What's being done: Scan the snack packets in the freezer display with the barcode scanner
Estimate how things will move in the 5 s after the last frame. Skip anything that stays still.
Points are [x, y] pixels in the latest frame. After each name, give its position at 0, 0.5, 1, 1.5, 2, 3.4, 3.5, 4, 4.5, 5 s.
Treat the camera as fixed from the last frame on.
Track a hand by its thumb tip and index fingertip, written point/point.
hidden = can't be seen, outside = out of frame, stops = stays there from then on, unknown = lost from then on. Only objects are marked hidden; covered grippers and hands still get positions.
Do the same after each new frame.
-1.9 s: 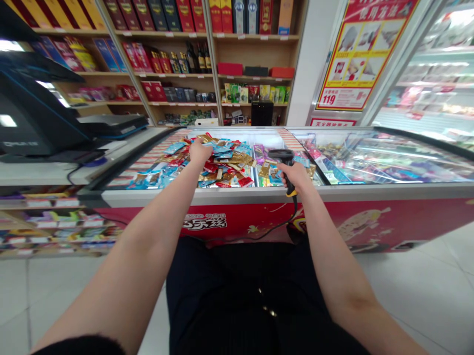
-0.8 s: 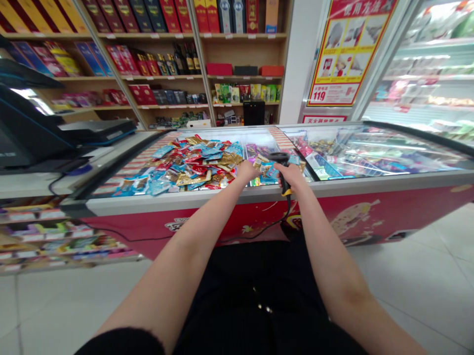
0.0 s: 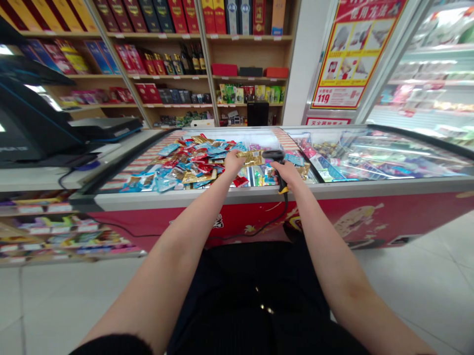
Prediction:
black and yellow barcode scanner: [278, 163] [270, 159] [266, 159] [267, 162] [272, 164] [289, 168] [288, 167] [284, 168] stops
gold snack packet: [252, 158] [244, 157] [241, 158] [236, 167] [243, 175] hidden hidden hidden hidden hidden
blue snack packet: [270, 173] hidden hidden hidden hidden [266, 167] [263, 166] [258, 164] stops
left hand: [243, 160]/[243, 155] [236, 159]/[235, 153] [233, 160]/[233, 154] [227, 156]/[226, 149] [238, 165]/[238, 162] [259, 166]/[258, 164] [255, 165]/[254, 163] [251, 163]/[249, 164] stops
right hand: [270, 164]/[274, 166] [262, 161]/[267, 165] [259, 161]/[263, 166] [259, 164]/[264, 168] [263, 166]/[269, 170] [282, 169]/[285, 172] [281, 168]/[285, 173] [277, 170]/[280, 174] stops

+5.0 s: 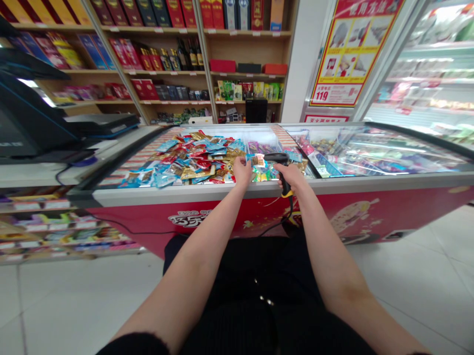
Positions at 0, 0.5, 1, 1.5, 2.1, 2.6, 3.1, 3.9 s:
black and yellow barcode scanner: [281, 164] [281, 163] [281, 163] [285, 163] [292, 164] [303, 165] [297, 166] [285, 166]
blue snack packet: [256, 160] [255, 160] [255, 159] [238, 147] stops
blue snack packet: hidden hidden hidden hidden [281, 171] [284, 168] [270, 158] [257, 155]
left hand: [249, 158]/[247, 161] [249, 160]/[247, 161] [248, 160]/[247, 161] [236, 151]/[236, 147] [259, 165]/[256, 165] [286, 175]/[275, 165] [267, 160]/[265, 154] [254, 156]/[253, 155]
right hand: [273, 165]/[277, 171] [273, 166]/[277, 171] [273, 165]/[277, 171] [277, 164]/[280, 169] [284, 164]/[287, 169] [295, 165]/[299, 171] [289, 166]/[292, 171] [277, 171]/[283, 177]

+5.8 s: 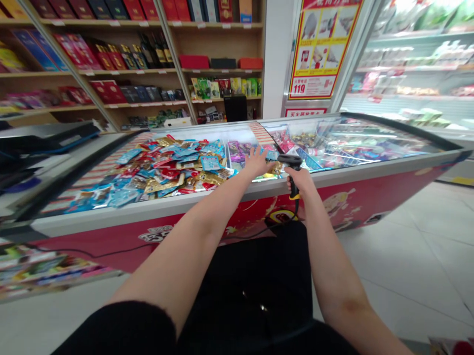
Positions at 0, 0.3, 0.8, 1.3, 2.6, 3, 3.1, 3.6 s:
black and yellow barcode scanner: [292, 168] [294, 166] [276, 168] [267, 168] [250, 169] [251, 169] [250, 169] [256, 168]
blue snack packet: [271, 156] [271, 156] [257, 162] [241, 156] [224, 154] [213, 152] [210, 152] [221, 163]
left hand: [274, 164]/[267, 150] [275, 165]/[269, 155] [249, 167]/[251, 164] [239, 163]/[236, 157] [226, 162]/[221, 159] [208, 156]/[206, 148] [205, 156]/[203, 145] [214, 162]/[215, 158]
right hand: [283, 168]/[289, 172] [284, 169]/[289, 172] [267, 170]/[271, 174] [259, 170]/[263, 174] [242, 173]/[247, 180] [244, 172]/[248, 179] [243, 172]/[247, 179] [248, 171]/[252, 177]

